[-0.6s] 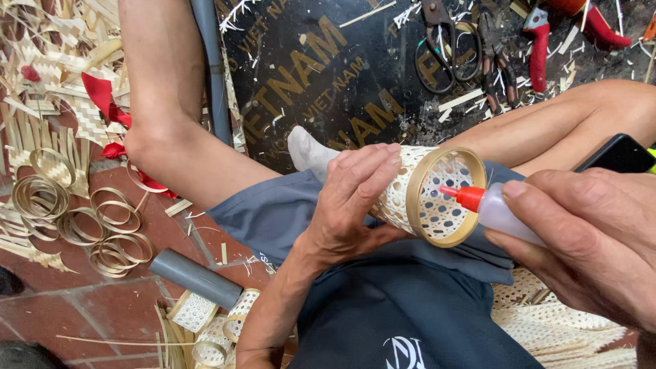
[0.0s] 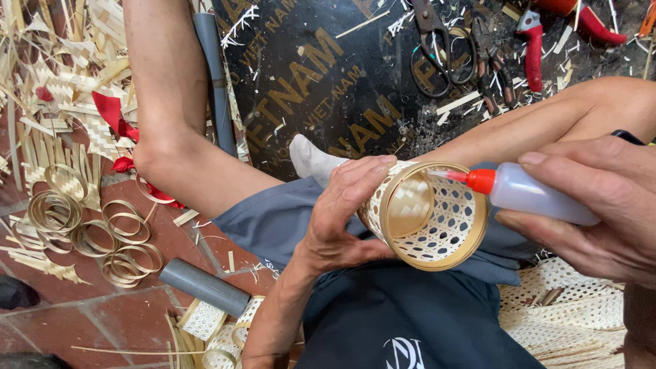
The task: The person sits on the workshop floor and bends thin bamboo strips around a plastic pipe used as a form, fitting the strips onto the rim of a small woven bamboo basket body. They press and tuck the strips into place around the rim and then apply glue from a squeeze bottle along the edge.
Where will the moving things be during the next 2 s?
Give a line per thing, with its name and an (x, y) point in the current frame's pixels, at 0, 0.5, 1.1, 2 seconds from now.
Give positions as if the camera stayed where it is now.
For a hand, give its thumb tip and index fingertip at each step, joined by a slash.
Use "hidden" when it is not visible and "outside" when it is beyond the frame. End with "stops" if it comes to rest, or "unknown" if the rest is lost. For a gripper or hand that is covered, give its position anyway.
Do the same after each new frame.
small woven bamboo basket: (424, 213) (430, 219) (425, 219) (396, 214)
glue squeeze bottle with red nozzle: (528, 193) (528, 191) (517, 190) (540, 199)
left hand: (404, 253)/(383, 170) (406, 258)/(391, 175) (402, 255)/(385, 175) (389, 235)/(357, 172)
right hand: (507, 216)/(535, 154) (507, 216)/(528, 156) (501, 209)/(511, 163) (520, 219)/(543, 168)

